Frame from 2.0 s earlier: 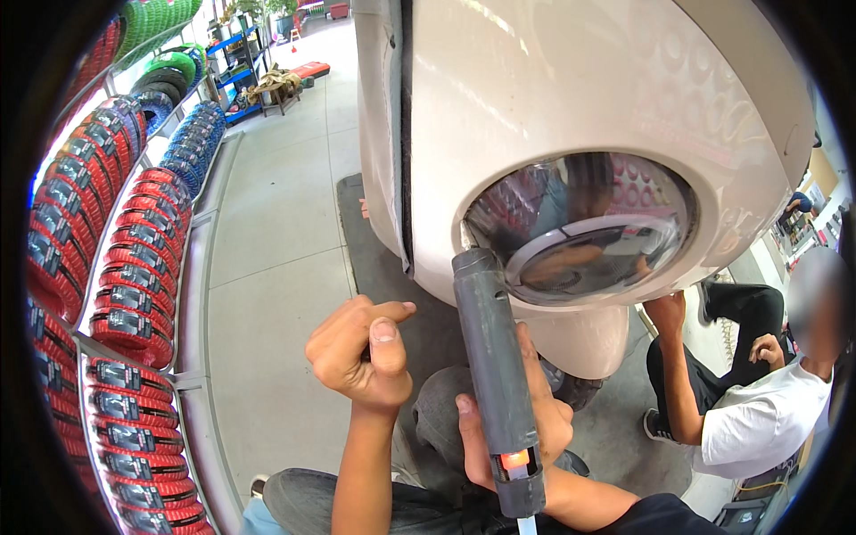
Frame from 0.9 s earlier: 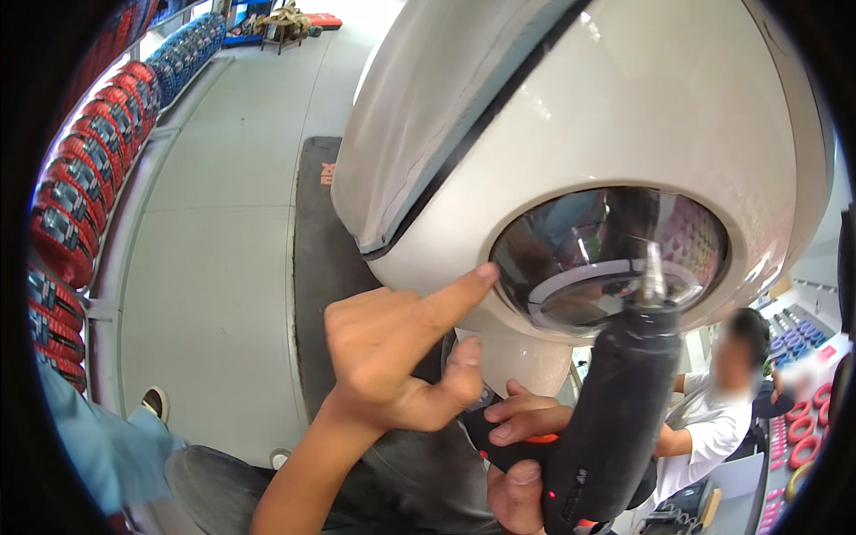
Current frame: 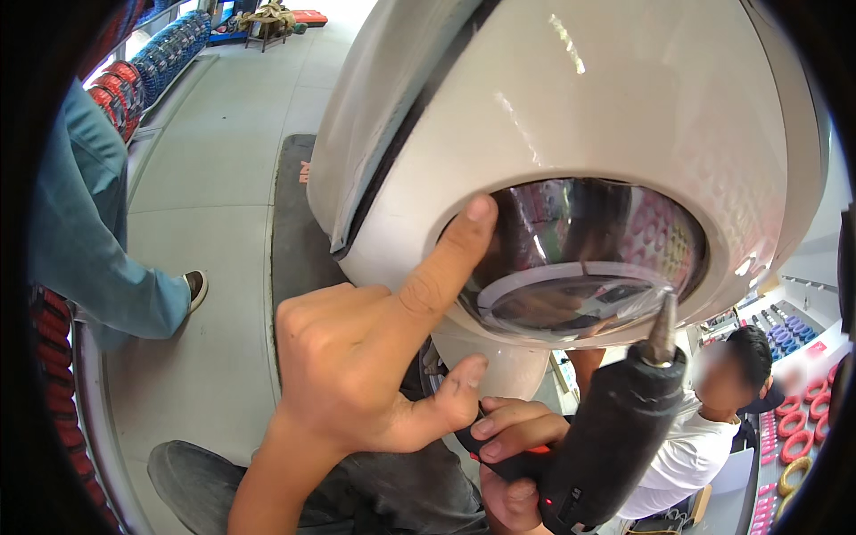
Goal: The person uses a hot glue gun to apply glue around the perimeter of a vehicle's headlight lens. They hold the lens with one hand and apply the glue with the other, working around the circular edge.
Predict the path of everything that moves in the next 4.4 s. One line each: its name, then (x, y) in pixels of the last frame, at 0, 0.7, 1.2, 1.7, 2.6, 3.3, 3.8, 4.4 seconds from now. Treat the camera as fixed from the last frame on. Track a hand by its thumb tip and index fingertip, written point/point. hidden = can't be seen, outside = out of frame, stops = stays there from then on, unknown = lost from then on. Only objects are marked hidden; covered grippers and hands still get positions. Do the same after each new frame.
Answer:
black hot glue gun: (611, 439) (624, 423) (628, 431) (588, 448) (513, 439) (521, 453) (547, 450) (583, 446)
left hand: (458, 358)/(442, 217) (437, 322)/(444, 228) (404, 328)/(429, 283) (379, 282)/(366, 284) (371, 323)/(329, 225) (481, 350)/(511, 242) (485, 332)/(603, 309) (346, 364)/(363, 375)
right hand: (517, 492)/(502, 447) (538, 477)/(514, 442) (541, 486)/(515, 443) (503, 493)/(498, 451) (461, 466)/(497, 411) (488, 469)/(511, 438) (514, 464)/(545, 430) (543, 463)/(552, 439)

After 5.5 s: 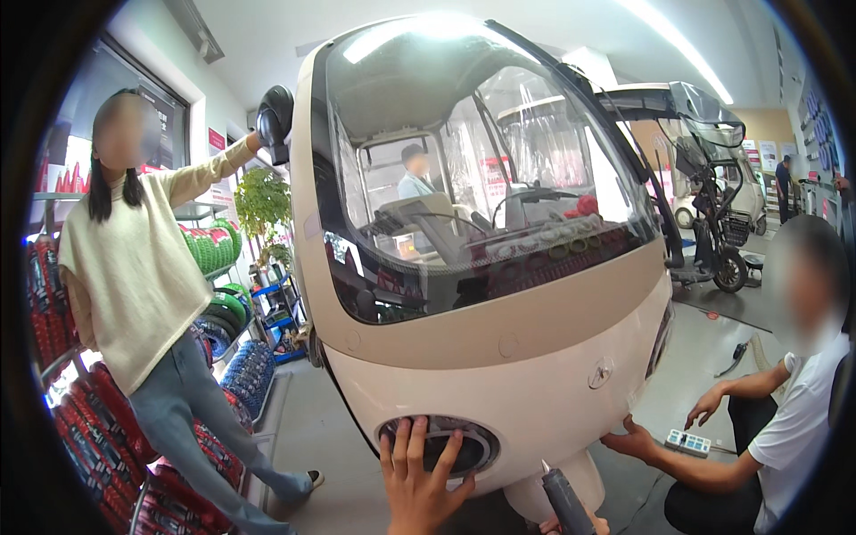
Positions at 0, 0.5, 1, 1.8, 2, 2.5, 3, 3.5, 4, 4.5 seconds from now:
black hot glue gun: (567, 506) (569, 512) (572, 514) (594, 504) (585, 508) (640, 502) (617, 509) (595, 488) (555, 529) outside
left hand: (466, 477)/(459, 438) (470, 478)/(466, 438) (473, 468)/(452, 431) (464, 470)/(445, 436) (461, 472)/(441, 437) (462, 472)/(443, 440) (462, 473)/(443, 440) (452, 474)/(442, 446) (394, 501)/(404, 504) (408, 504)/(417, 512)
right hand: (563, 530)/(558, 531) outside/(550, 530) (554, 526)/(569, 502) (577, 525)/(594, 477) (569, 529)/(587, 480) (617, 524)/(620, 503) (597, 531)/(614, 484) (575, 515)/(582, 480) outside outside

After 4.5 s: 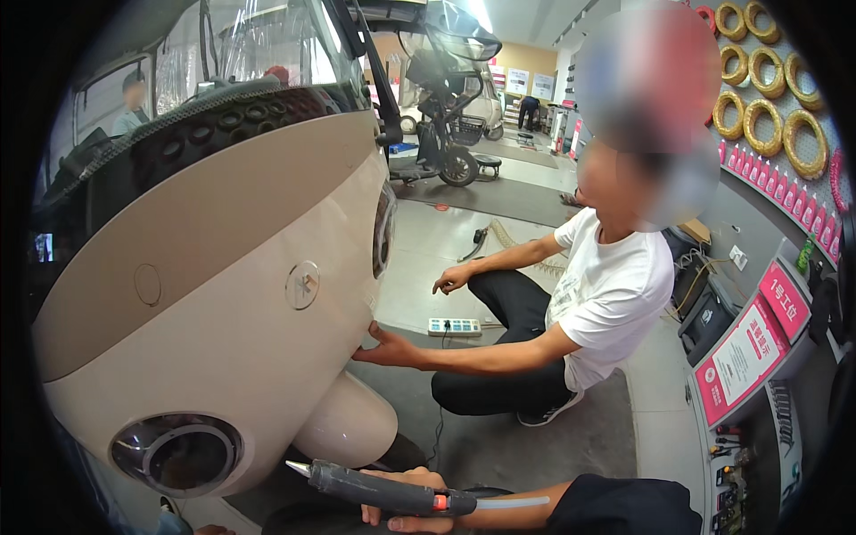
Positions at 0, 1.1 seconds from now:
left hand: (216, 533)/outside (178, 533)/(148, 511)
right hand: (394, 524)/(395, 519) (376, 526)/(357, 509)

